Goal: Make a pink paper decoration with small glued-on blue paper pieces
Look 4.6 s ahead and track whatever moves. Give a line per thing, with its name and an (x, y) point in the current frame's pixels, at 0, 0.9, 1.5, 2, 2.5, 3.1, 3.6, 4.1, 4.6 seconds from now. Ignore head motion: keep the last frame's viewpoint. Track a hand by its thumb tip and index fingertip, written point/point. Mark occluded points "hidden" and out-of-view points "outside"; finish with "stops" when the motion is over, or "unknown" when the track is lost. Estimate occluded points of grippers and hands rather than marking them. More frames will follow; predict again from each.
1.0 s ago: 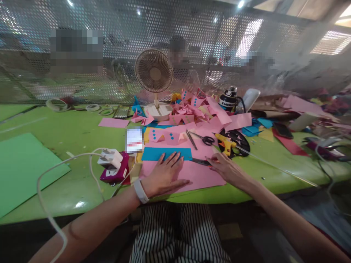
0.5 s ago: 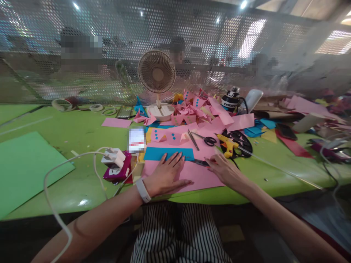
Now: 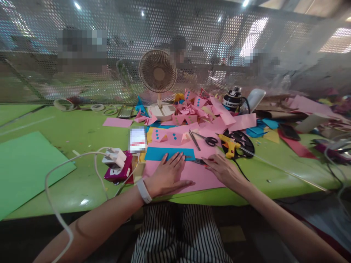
red utility knife: (204, 163) (199, 167) (204, 164) (200, 165) (196, 164) (194, 165) stops
left hand: (190, 184)/(188, 159) (190, 184)/(188, 157) (181, 179)/(179, 155) unknown
right hand: (208, 167)/(202, 159) (206, 170)/(198, 163) (210, 169)/(204, 161) (204, 169)/(199, 163) (204, 169)/(197, 164) (201, 170)/(195, 166) (201, 166)/(195, 161) stops

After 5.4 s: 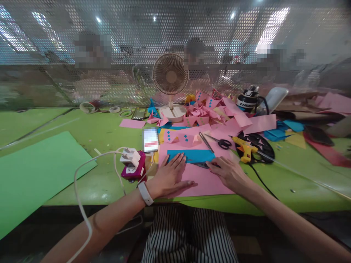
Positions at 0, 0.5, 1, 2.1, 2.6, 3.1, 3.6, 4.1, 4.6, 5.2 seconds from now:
red utility knife: (206, 166) (203, 166) (203, 166) (198, 165) (195, 166) (192, 166) (190, 168) (189, 167) (185, 168) (182, 168)
right hand: (213, 169)/(206, 164) (211, 170)/(203, 164) (210, 170)/(202, 164) (207, 170)/(199, 163) (205, 170)/(197, 164) (204, 172)/(194, 166) (204, 173)/(194, 169) (202, 172)/(192, 167) (199, 173)/(188, 169) (196, 171)/(184, 167)

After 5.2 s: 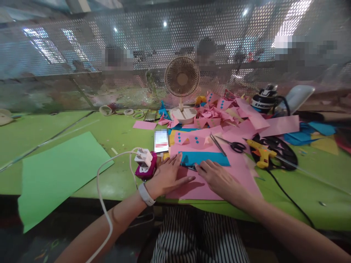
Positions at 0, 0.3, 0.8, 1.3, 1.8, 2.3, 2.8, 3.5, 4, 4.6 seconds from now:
red utility knife: (194, 169) (199, 174) (207, 172) (234, 182) (216, 123) (222, 129) stops
thin blue paper strip: hidden (192, 170) (208, 163) (207, 175) (210, 154) (213, 157) (211, 157) (210, 157) (210, 157) (210, 154)
left hand: (192, 181)/(184, 154) (189, 178)/(185, 153) (193, 175)/(199, 167) (201, 165)/(201, 159) (204, 165)/(209, 159) (203, 164)/(208, 160) (205, 161)/(205, 161) (204, 161)/(205, 160) (208, 157)/(208, 157) (217, 156)/(217, 151)
right hand: (207, 173)/(196, 168) (208, 178)/(201, 174) (216, 179)/(207, 171) (245, 184)/(230, 177) (220, 125)/(215, 122) (237, 147)/(234, 145) (236, 149)/(239, 151) (226, 149)/(229, 145) (225, 148)/(228, 142) (227, 149)/(229, 142)

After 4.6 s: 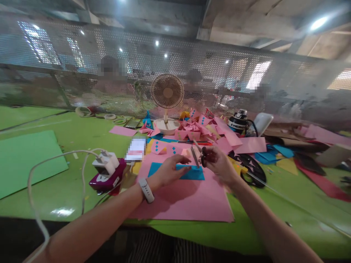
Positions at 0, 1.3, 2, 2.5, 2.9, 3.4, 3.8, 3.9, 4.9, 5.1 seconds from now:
black-handled scissors: (201, 153) (200, 162) (196, 168) stops
thin blue paper strip: (184, 167) (179, 160) (177, 159) (181, 157) stops
left hand: (191, 169)/(192, 164) (186, 160)/(185, 163) (183, 158)/(184, 161) stops
right hand: (201, 162)/(204, 155) (197, 165)/(201, 165) (195, 178)/(201, 175) stops

